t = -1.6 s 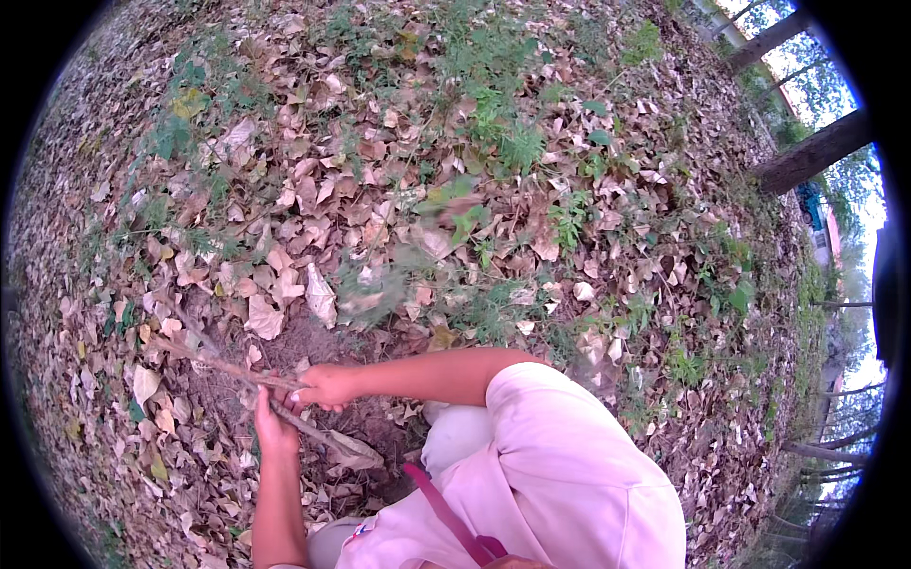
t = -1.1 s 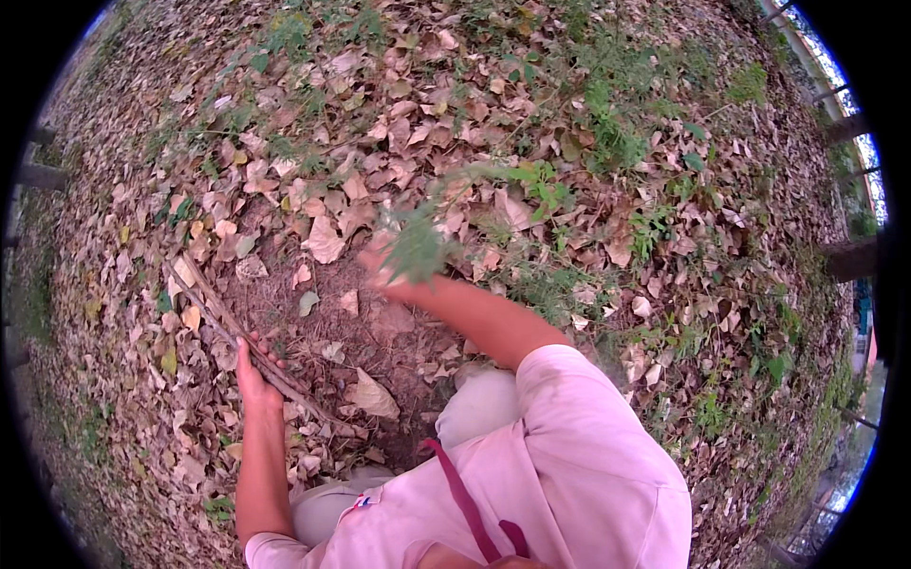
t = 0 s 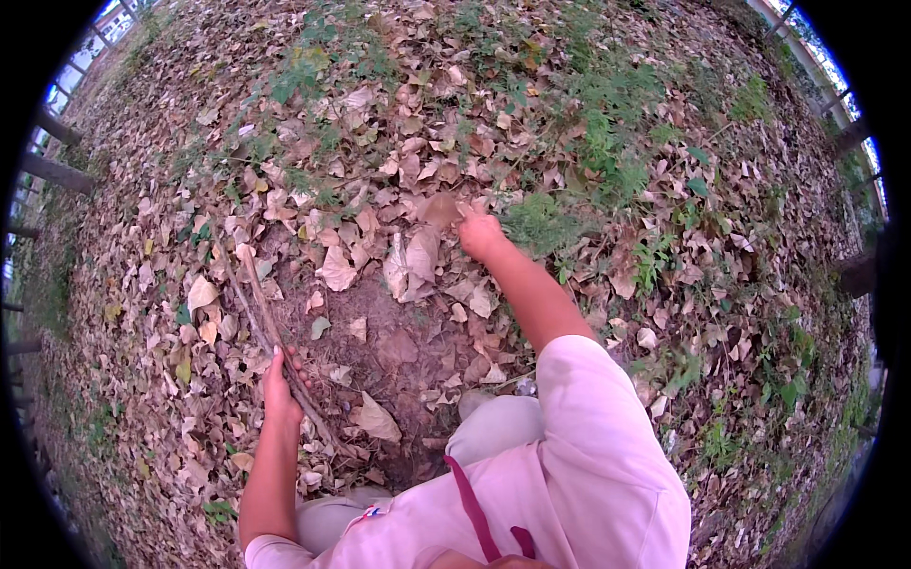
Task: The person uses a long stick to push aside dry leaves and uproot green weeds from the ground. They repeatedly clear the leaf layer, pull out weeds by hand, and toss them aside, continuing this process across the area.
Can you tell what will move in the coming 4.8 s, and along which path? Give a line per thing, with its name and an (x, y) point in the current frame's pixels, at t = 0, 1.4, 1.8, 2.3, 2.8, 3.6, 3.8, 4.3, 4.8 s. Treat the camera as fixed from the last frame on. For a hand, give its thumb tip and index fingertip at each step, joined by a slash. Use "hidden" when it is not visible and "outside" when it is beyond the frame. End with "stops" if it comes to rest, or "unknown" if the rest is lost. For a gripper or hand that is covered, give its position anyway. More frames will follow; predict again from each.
light brown wooden stick: (270, 324) (289, 335) (298, 322) (296, 343) (299, 334) (297, 334) (291, 332) (300, 324) (288, 336)
long dark gray stick: (273, 356) (290, 367) (294, 349) (293, 370) (295, 364) (293, 369) (288, 364) (292, 353) (281, 365)
bunch of green weeds: (541, 228) (550, 273) (613, 200) (570, 250) (593, 291) (559, 288) (564, 275) (494, 174) (553, 230)
left hand: (277, 352)/(292, 350) (291, 357)/(306, 361) (299, 349)/(314, 353) (297, 367)/(311, 373) (301, 363)/(315, 367) (299, 364)/(314, 369) (295, 361)/(309, 366) (300, 358)/(314, 363) (291, 366)/(305, 371)
right hand: (466, 233)/(461, 227) (456, 332)/(469, 339) (604, 277)/(612, 273) (549, 308)/(552, 305) (583, 331)/(577, 341) (532, 348)/(536, 348) (517, 327)/(519, 343) (482, 249)/(488, 262) (536, 287)/(556, 257)

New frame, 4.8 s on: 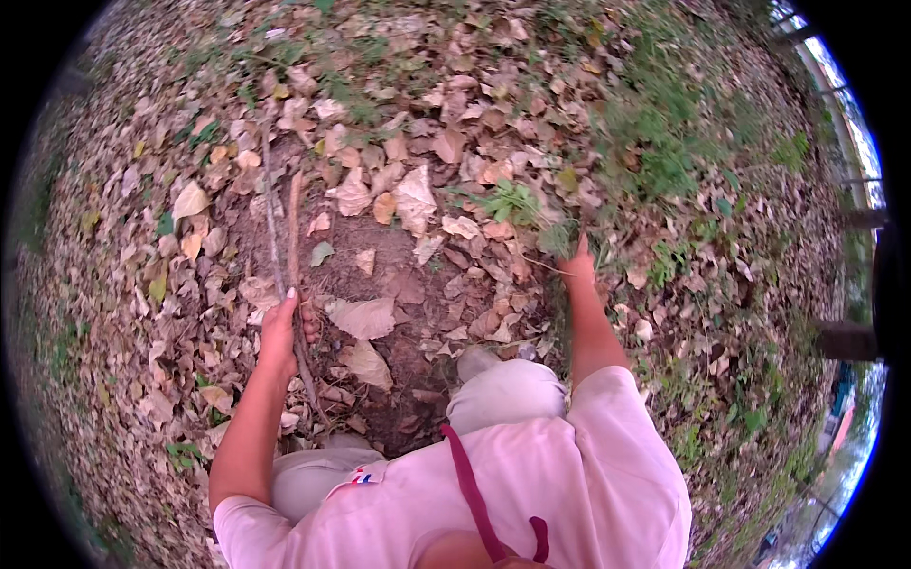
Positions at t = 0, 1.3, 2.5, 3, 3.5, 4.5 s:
light brown wooden stick: (295, 256) (238, 190) (298, 150) (268, 245) (424, 134) (426, 213)
long dark gray stick: (280, 289) (247, 213) (183, 292) (177, 308) (171, 325) (170, 313)
bunch of green weeds: (576, 206) (192, 450) stops
left hand: (292, 291)/(306, 299) (269, 224)/(300, 221) (194, 285)/(209, 274) (180, 298)/(193, 288) (168, 316)/(179, 307) (167, 308)/(180, 297)
right hand: (555, 257)/(581, 234) (139, 500)/(136, 485) (329, 204)/(336, 214) (294, 272)/(296, 269) (406, 161)/(419, 155) (384, 260)/(385, 263)

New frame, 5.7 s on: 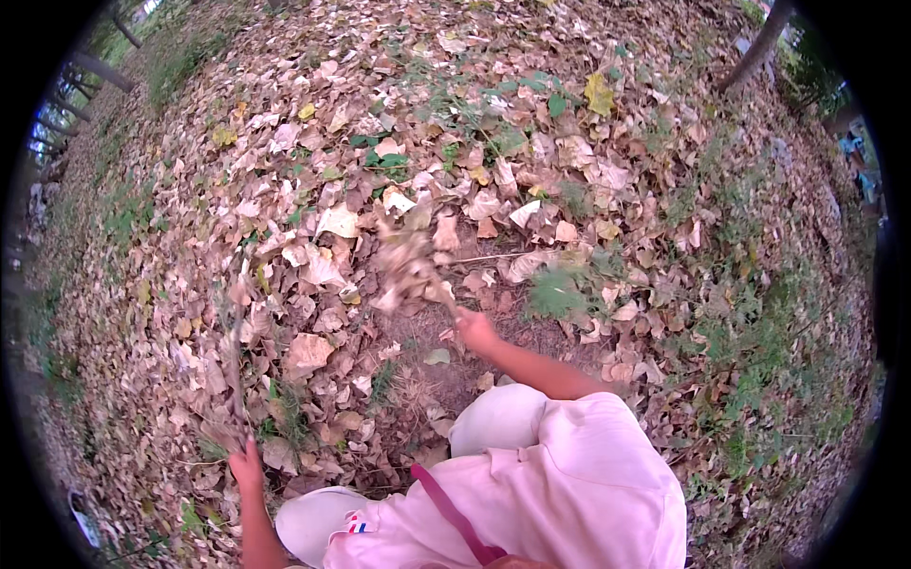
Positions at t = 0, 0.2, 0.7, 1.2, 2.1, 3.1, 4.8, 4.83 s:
light brown wooden stick: (436, 286) (420, 246) (463, 215) (397, 239) (428, 226) (611, 192) (552, 178) (543, 174)
long dark gray stick: (238, 395) (288, 442) (282, 456) (284, 392) (361, 336) (290, 321) (225, 425) (226, 408)
left hand: (251, 438)/(257, 458) (292, 487)/(289, 506) (300, 513)/(300, 536) (288, 439)/(287, 460) (376, 371)/(381, 391) (321, 336)/(311, 340) (236, 454)/(238, 463) (237, 455)/(239, 464)
right hand: (468, 315)/(463, 303) (453, 280)/(450, 263) (464, 235)/(467, 226) (432, 274)/(425, 255) (474, 248)/(477, 243) (611, 219)/(611, 214) (549, 202)/(547, 199) (529, 204)/(526, 204)

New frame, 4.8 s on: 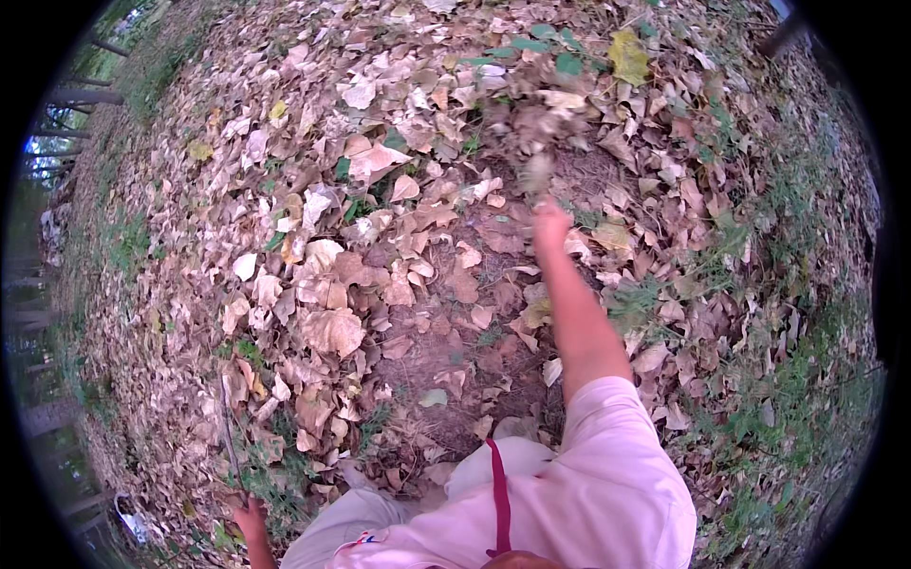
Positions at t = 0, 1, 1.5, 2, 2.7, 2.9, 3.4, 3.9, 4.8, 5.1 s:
light brown wooden stick: (538, 171) (696, 325) (556, 197) (522, 275) (675, 348) (597, 311) (713, 329) (545, 293) (551, 282) (395, 277)
long dark gray stick: (235, 462) (343, 325) (351, 302) (469, 313) (389, 323) (396, 327) (354, 330) (368, 328) (347, 322) (343, 329)
left hand: (252, 503)/(256, 510) (319, 369)/(318, 378) (344, 359)/(349, 366) (465, 354)/(458, 347) (402, 365)/(404, 364) (410, 365)/(414, 369) (377, 356)/(382, 357) (388, 355)/(392, 365) (366, 358)/(375, 369) (361, 349)/(370, 358)
right hand: (522, 213)/(519, 211) (652, 366)/(645, 373) (560, 269)/(565, 262) (538, 343)/(538, 333) (639, 381)/(642, 381) (583, 355)/(586, 342) (656, 360)/(652, 360) (536, 339)/(540, 330) (526, 325)/(527, 318) (437, 339)/(444, 323)

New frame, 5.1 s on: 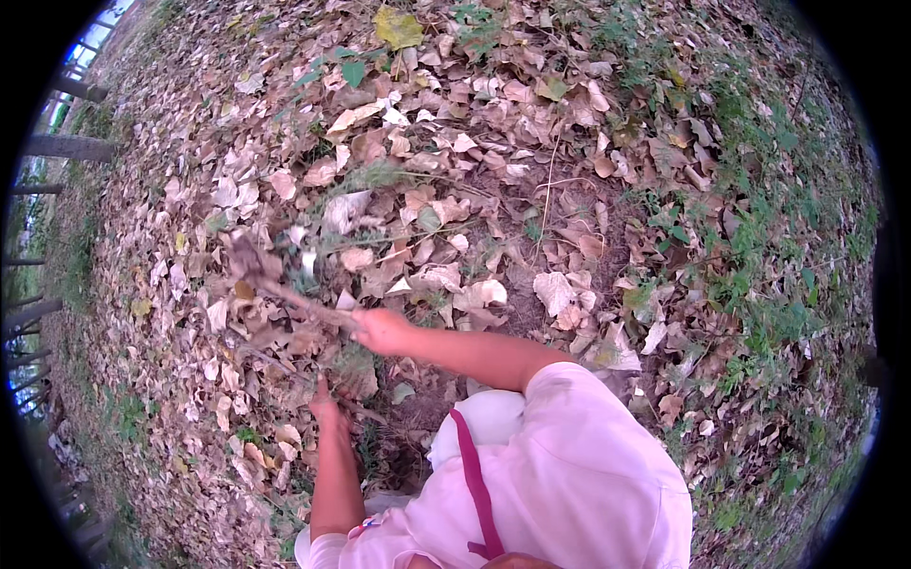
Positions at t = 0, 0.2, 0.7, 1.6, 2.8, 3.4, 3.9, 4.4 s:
light brown wooden stick: (300, 302) (469, 161) (343, 318) (587, 152) (275, 287) (334, 283) (386, 174) (318, 334)
long dark gray stick: (296, 367) (291, 387) (294, 379) (300, 375) (298, 367) (306, 391) (295, 396) (274, 378)
left hand: (318, 376)/(331, 381) (311, 385)/(321, 385) (317, 388)/(326, 389) (319, 392)/(329, 393) (325, 377)/(336, 382) (326, 400)/(341, 406) (322, 402)/(333, 404) (311, 393)/(326, 396)
right hand: (359, 333)/(361, 318) (463, 237)/(465, 237) (393, 345)/(392, 340) (562, 178)/(568, 168) (340, 304)/(324, 290) (374, 305)/(366, 290) (425, 226)/(424, 204) (368, 350)/(356, 332)

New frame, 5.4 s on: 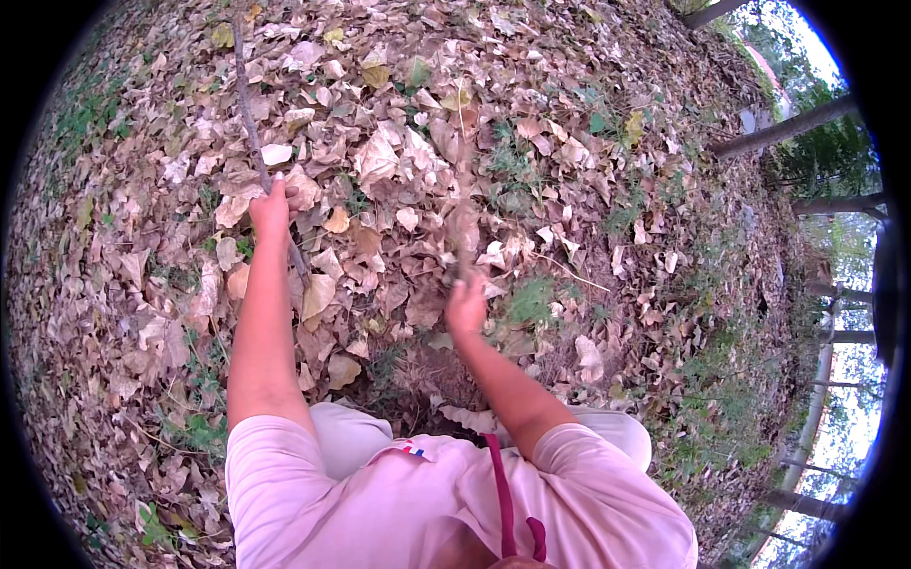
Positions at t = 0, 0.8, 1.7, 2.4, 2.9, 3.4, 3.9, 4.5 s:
light brown wooden stick: (464, 228) hidden hidden (488, 219) (300, 201) (301, 87) (339, 76) (321, 177)
long dark gray stick: (256, 149) (313, 93) (339, 74) (191, 161) (144, 202) (212, 412) (210, 233) (329, 136)
left hand: (282, 174)/(292, 190) (319, 132)/(323, 152) (344, 124)/(353, 140) (228, 174)/(238, 175) (177, 206)/(183, 204) (259, 409)/(262, 416) (259, 256)/(262, 266) (334, 178)/(331, 192)
right hand: (462, 285)/(471, 274) (308, 318)/(298, 298) (295, 358)/(291, 348) (460, 242)/(459, 249) (289, 257)/(291, 259) (264, 80)/(257, 87) (304, 69)/(289, 81) (329, 256)/(335, 263)

